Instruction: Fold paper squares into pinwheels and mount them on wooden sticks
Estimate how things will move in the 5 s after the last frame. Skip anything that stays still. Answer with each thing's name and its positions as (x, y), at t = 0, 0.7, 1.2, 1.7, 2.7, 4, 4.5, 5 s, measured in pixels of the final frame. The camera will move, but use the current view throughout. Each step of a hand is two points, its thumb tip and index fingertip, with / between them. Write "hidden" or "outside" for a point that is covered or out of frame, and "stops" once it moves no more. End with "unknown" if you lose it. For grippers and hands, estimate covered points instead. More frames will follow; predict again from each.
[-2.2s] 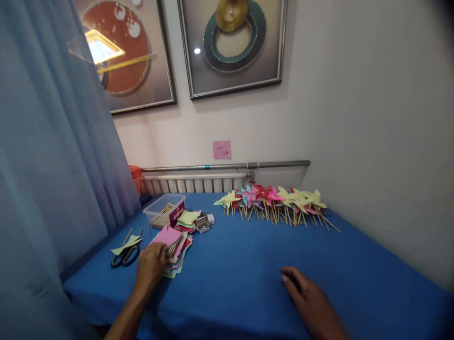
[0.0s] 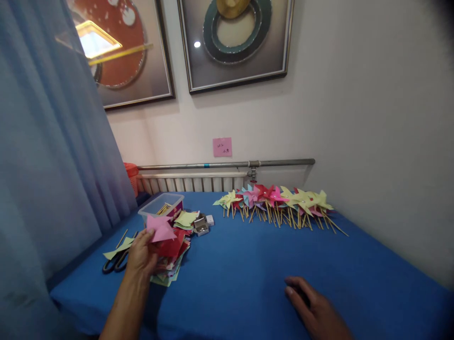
pink paper square: (160, 229) (244, 227) (243, 235) (241, 237) (243, 239) (245, 240) stops
left hand: (156, 228)/(154, 229) (240, 222)/(235, 224) (239, 226)/(235, 234) (240, 229)/(240, 231) (238, 227)/(235, 234) (236, 235)/(239, 237) stops
right hand: (285, 285)/(280, 283) (245, 220)/(242, 222) (250, 221)/(244, 227) (245, 226)/(241, 230) (242, 232)/(239, 236) (242, 232)/(240, 239) unknown

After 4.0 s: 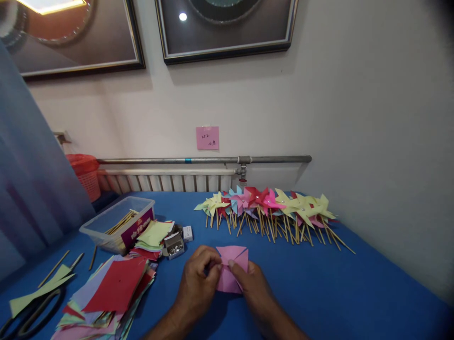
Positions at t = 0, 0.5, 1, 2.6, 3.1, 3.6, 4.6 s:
pink paper square: (231, 267) (232, 268) (232, 268) (231, 263) (226, 269) (224, 281) (225, 263)
left hand: (218, 264)/(222, 269) (217, 263)/(228, 271) (217, 263)/(225, 269) (224, 255)/(217, 269) (222, 262)/(219, 253) (224, 278)/(226, 265) (223, 263)/(217, 256)

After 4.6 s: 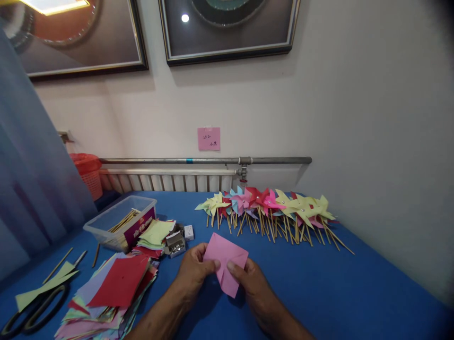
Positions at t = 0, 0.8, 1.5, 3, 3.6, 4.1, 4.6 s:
left hand: (224, 262)/(218, 255) (227, 263)/(219, 259) (229, 267)/(226, 259) (229, 265)/(225, 258) (226, 264)/(224, 261) (227, 264)/(224, 260) (229, 267)/(228, 258)

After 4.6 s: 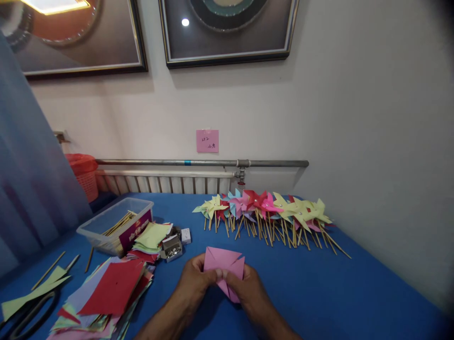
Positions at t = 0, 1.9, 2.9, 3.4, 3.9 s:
pink paper square: (225, 269) (225, 268) (227, 295) stops
left hand: (227, 272)/(225, 262) (225, 268)/(223, 270) (223, 299)/(221, 295) (224, 299)/(225, 295) (225, 300)/(225, 297)
right hand: (219, 270)/(219, 270) (221, 267)/(219, 267) (221, 241)/(213, 235) (221, 238)/(217, 231) (227, 236)/(224, 236)

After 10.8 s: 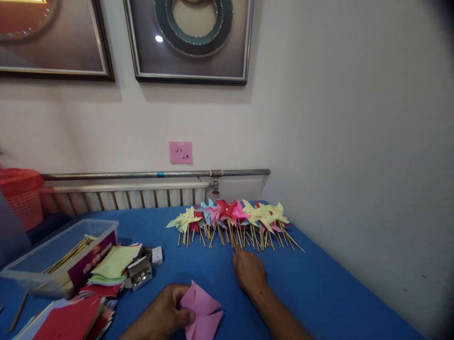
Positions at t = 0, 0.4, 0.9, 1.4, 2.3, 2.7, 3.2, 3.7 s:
right hand: (237, 253)/(234, 249) (235, 253)/(229, 248) (239, 253)/(235, 248) (240, 253)/(239, 251) (249, 246)/(244, 245) (245, 245)/(241, 238) (244, 248)/(241, 248) (245, 251)/(243, 252)

